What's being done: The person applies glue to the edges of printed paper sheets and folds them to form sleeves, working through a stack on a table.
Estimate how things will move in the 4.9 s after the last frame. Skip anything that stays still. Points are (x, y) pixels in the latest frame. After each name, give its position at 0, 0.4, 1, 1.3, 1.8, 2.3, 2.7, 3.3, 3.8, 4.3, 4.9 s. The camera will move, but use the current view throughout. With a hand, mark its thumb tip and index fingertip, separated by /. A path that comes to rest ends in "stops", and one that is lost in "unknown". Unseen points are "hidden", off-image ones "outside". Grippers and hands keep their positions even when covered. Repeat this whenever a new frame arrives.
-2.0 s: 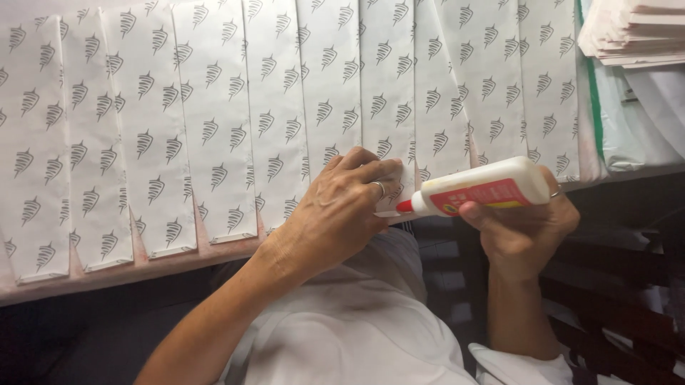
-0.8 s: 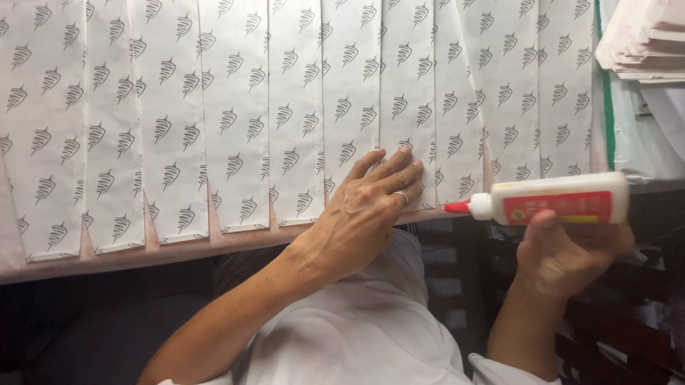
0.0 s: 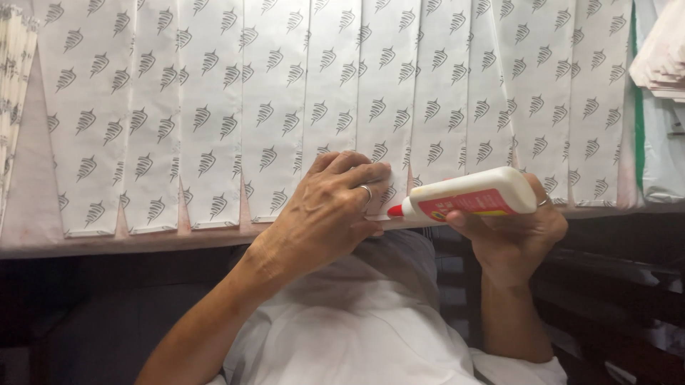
white glue bottle with red label and nozzle: (468, 197) (477, 198) (453, 200) (518, 203) (408, 197) (439, 193) (379, 197) (467, 182) (382, 184) (312, 188) (324, 191)
left hand: (385, 223)/(372, 203) (383, 206)/(375, 202) (362, 189)/(378, 194) (346, 185)/(349, 179) (326, 234)/(311, 215) (329, 214)/(317, 210) (303, 201)/(319, 206) (306, 214)/(327, 203) (270, 207)/(259, 209) (266, 230)/(266, 197) (258, 203)/(262, 203)
right hand: (450, 211)/(488, 204) (461, 213)/(514, 187) (441, 215)/(486, 199) (510, 213)/(537, 215) (389, 213)/(425, 196) (425, 208)/(474, 178) (363, 211)/(401, 199) (464, 195)/(502, 189) (369, 197)/(407, 177) (299, 207)/(330, 175) (307, 204)/(344, 184)

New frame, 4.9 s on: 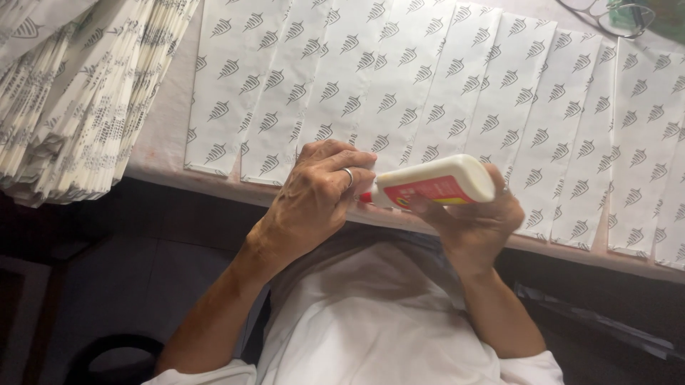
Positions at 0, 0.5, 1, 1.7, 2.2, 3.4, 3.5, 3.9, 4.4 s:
white glue bottle with red label and nozzle: (432, 185) (487, 192) (379, 167) (381, 168) (427, 172) (330, 148) (315, 148) (332, 150) (260, 130)
left hand: (367, 181)/(368, 182) (335, 169)/(340, 157) (307, 201)/(314, 172) (312, 180)/(312, 169) (279, 166)/(287, 147) (260, 177)/(257, 154) (257, 174)/(258, 155) (240, 165)/(258, 155) (202, 161)/(196, 146)
right hand: (412, 193)/(453, 184) (470, 197)/(505, 196) (358, 180)/(397, 158) (359, 181)/(400, 161) (406, 180)/(443, 173) (311, 167)/(350, 136) (296, 167)/(334, 131) (312, 167)/(346, 132) (250, 155)/(281, 112)

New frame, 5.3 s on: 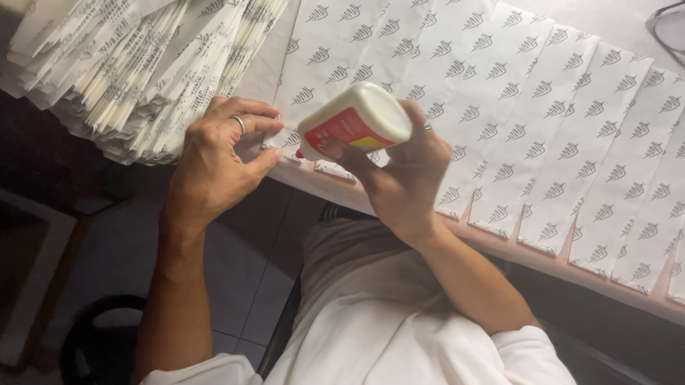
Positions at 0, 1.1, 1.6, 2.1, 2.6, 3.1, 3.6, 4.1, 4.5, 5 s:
white glue bottle with red label and nozzle: (352, 124) (504, 92) (541, 50) (575, 11) outside stops
left hand: (277, 148)/(280, 128) (264, 122)/(282, 109) (404, 144)/(386, 154) outside/(616, 258) outside outside outside outside outside outside
right hand: (330, 146)/(374, 110) (514, 91)/(533, 56) unknown

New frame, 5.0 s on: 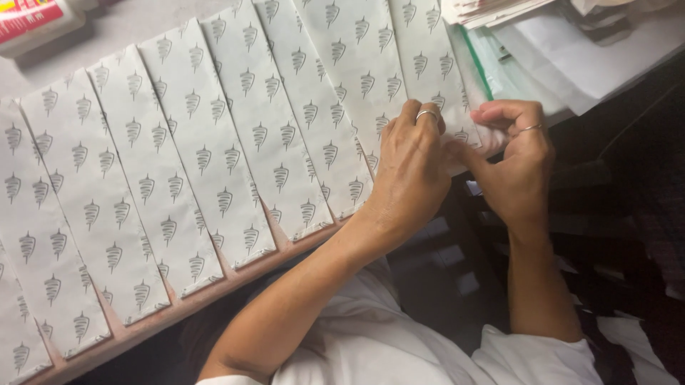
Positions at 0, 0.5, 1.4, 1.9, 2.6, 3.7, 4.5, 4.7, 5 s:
left hand: (430, 150)/(439, 141) (423, 161)/(444, 138) (378, 180)/(390, 172) (369, 187)/(382, 189) (375, 184)/(386, 190) (382, 184)/(378, 175) (344, 220)/(346, 205) (342, 221)/(342, 211) (343, 220)/(343, 217)
right hand: (446, 141)/(484, 114) (459, 132)/(484, 117) (421, 179)/(423, 165) (421, 178)/(426, 170) (424, 166)/(425, 171) (415, 154)/(420, 154) (365, 210)/(360, 193) (369, 207)/(365, 198) (372, 209)/(368, 201)

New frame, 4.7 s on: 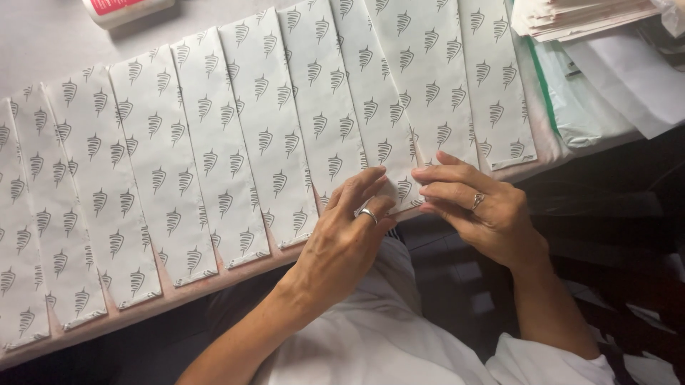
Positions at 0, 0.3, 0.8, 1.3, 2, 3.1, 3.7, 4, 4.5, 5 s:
left hand: (388, 216)/(391, 205) (390, 215)/(391, 211) (386, 206)/(379, 209) (381, 204)/(380, 206) (373, 211)/(384, 195) (332, 235)/(333, 232) (333, 219)/(331, 225) (327, 219)/(326, 217) (338, 212)/(333, 206) (308, 245)/(329, 219)
right hand: (416, 205)/(415, 196) (419, 207)/(418, 199) (417, 198)/(422, 198) (396, 193)/(413, 175) (408, 183)/(416, 174) (366, 227)/(366, 219) (361, 211)/(366, 212) (344, 216)/(357, 195) (361, 204)/(358, 202) (368, 198)/(353, 201)

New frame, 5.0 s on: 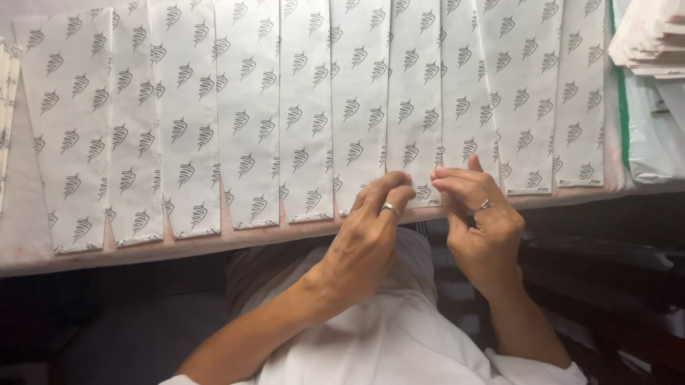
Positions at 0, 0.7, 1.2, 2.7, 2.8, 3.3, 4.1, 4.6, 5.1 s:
left hand: (375, 219)/(408, 197) (346, 221)/(347, 217) (350, 211)/(345, 214) (291, 228)/(286, 202) (288, 229)/(285, 206) (291, 232)/(286, 229) (292, 217)/(282, 214) (296, 212)/(289, 202) (262, 231)/(274, 219)
right hand: (447, 186)/(437, 185) (383, 222)/(382, 211) (379, 206)/(382, 208) (349, 217)/(332, 203) (325, 230)/(315, 209) (328, 227)/(323, 222) (309, 215)/(309, 206) (324, 206)/(316, 207) (321, 211)/(307, 209)

